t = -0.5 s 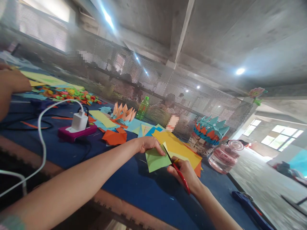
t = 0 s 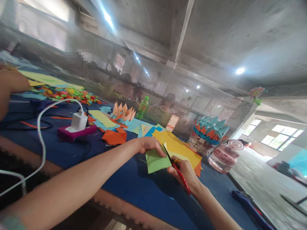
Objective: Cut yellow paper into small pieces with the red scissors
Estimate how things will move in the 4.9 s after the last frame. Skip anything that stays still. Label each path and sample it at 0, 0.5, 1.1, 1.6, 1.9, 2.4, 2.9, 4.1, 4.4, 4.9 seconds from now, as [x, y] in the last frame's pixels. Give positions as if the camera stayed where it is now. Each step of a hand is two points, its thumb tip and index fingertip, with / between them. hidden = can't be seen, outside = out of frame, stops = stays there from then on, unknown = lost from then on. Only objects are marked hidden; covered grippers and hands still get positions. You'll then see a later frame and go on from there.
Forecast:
red-handled scissors: [177, 170] [177, 169] [176, 170] [182, 164] [193, 165] [193, 176] hidden [204, 176] stops
green paper square: [157, 160] [157, 161] [157, 163] [156, 155] [154, 149] [153, 148] [154, 150] [153, 146] [156, 145] [156, 150]
yellow paper sheet: [176, 156] [175, 155] [175, 156] [169, 160] [169, 160] [169, 160] [166, 155] [166, 150] [173, 142] [172, 142]
left hand: [167, 158]/[168, 155] [166, 159]/[168, 156] [167, 161]/[170, 157] [164, 152]/[165, 150] [161, 144]/[158, 141] [161, 144]/[158, 140] [160, 145]/[158, 142] [161, 140]/[157, 137] [165, 139]/[162, 137] [163, 147]/[163, 146]
right hand: [166, 168]/[173, 170] [165, 165]/[174, 171] [165, 167]/[174, 172] [170, 157]/[178, 165] [190, 162]/[192, 164] [183, 157]/[183, 154] [161, 162]/[167, 156] [163, 154]/[165, 151] [173, 143]/[172, 142] [176, 141]/[179, 136]

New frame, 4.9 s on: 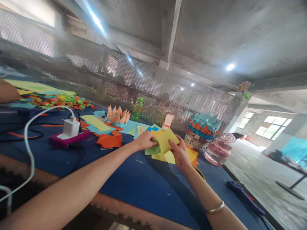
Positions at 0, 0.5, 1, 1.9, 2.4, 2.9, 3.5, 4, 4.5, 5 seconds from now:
green paper square: [152, 150] [155, 146] [152, 147] [153, 148] [154, 148] [153, 150] [154, 150] [157, 147] stops
yellow paper sheet: [166, 141] [169, 142] [166, 148] [166, 146] [166, 146] [165, 140] [163, 138] [166, 141] [167, 142] [169, 144]
left hand: [159, 146]/[159, 146] [158, 144]/[161, 145] [157, 147]/[157, 145] [157, 144]/[157, 144] [157, 146]/[157, 146] [158, 146]/[158, 147] [159, 147]/[156, 149] [155, 145]/[158, 143] [155, 143]/[160, 136] [157, 145]/[159, 141]
right hand: [170, 140]/[173, 135] [170, 143]/[171, 141] [168, 147]/[171, 145] [168, 148]/[167, 144] [166, 149]/[165, 147] [168, 145]/[171, 139] [162, 147]/[161, 151] [164, 148]/[164, 152] stops

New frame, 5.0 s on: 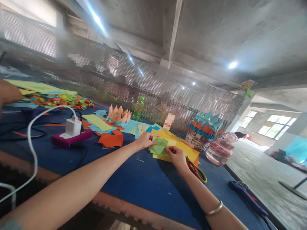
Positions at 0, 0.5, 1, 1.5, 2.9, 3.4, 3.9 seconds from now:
left hand: [158, 145]/[160, 140] [163, 143]/[159, 144] [160, 143]/[160, 142] [160, 142]/[160, 141] [162, 136]/[162, 140] [163, 138]/[162, 142] [160, 148]/[159, 146]
right hand: [165, 148]/[166, 151] [165, 149]/[164, 152] [166, 147]/[177, 140] [165, 147]/[166, 144] [164, 148]/[165, 145] [165, 149]/[164, 148] [166, 149]/[168, 147]

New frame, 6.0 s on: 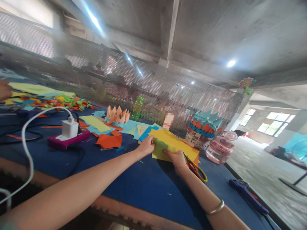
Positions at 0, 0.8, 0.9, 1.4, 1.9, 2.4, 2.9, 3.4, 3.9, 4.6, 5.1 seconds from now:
yellow paper sheet: [172, 144] [173, 145] [173, 145] [173, 145] [173, 142] [173, 143] [164, 138] [162, 136] [162, 136] [162, 136] [173, 143]
right hand: [163, 150]/[165, 149] [165, 149]/[166, 148] [165, 148]/[168, 146] [167, 147]/[168, 145] [167, 146]/[167, 145] [166, 147]/[166, 146] [169, 146]/[164, 135] [165, 148]/[160, 138] [165, 149]/[159, 138] [165, 149]/[159, 138] [167, 144]/[175, 135]

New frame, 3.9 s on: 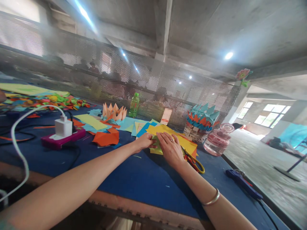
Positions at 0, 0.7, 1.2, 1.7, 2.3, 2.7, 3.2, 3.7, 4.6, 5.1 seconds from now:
green paper square: [156, 142] [156, 143] [159, 140] [159, 141] [159, 141] [159, 141] [158, 142] [158, 145] [155, 139] [152, 133]
yellow paper sheet: [159, 131] [159, 131] [170, 137] [171, 139] [171, 138] [171, 139] [169, 139] [169, 145] [167, 138] [163, 132]
left hand: [162, 143]/[160, 142] [162, 143]/[161, 141] [161, 139]/[160, 137] [160, 135]/[160, 137] [155, 127]/[161, 135] [162, 141]/[161, 138] [160, 140]/[159, 137] [162, 143]/[161, 140] [160, 136]/[159, 135] [155, 131]/[154, 130]
right hand: [162, 144]/[157, 134] [162, 144]/[156, 134] [164, 139]/[172, 130] [164, 139]/[164, 139] [164, 140]/[164, 139] [164, 140]/[164, 138] [163, 140]/[163, 138] [165, 138]/[165, 139] [160, 144]/[162, 143] [183, 146]/[182, 146]

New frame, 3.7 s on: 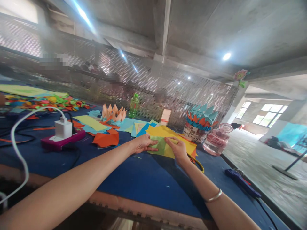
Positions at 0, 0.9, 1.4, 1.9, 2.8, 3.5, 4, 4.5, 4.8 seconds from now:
red-handled scissors: [194, 162] [194, 162] [194, 162] [183, 148] [168, 149] stops
green paper square: [158, 146] [155, 139] [152, 134] [150, 131] [150, 127] [154, 129] stops
yellow paper sheet: [168, 146] [167, 138] [163, 132] [162, 130] [162, 123] [166, 126] stops
left hand: [162, 143]/[161, 140] [160, 137]/[158, 136] [155, 131]/[154, 130] [153, 128]/[152, 127] [151, 125]/[151, 121] [155, 128]/[156, 124] stops
right hand: [165, 138]/[165, 139] [160, 145]/[162, 144] [182, 146]/[181, 147] [186, 153]/[185, 145] [167, 143]/[167, 148] [167, 144]/[167, 148] [167, 143]/[166, 148] [166, 144]/[166, 149] [164, 144]/[165, 148]

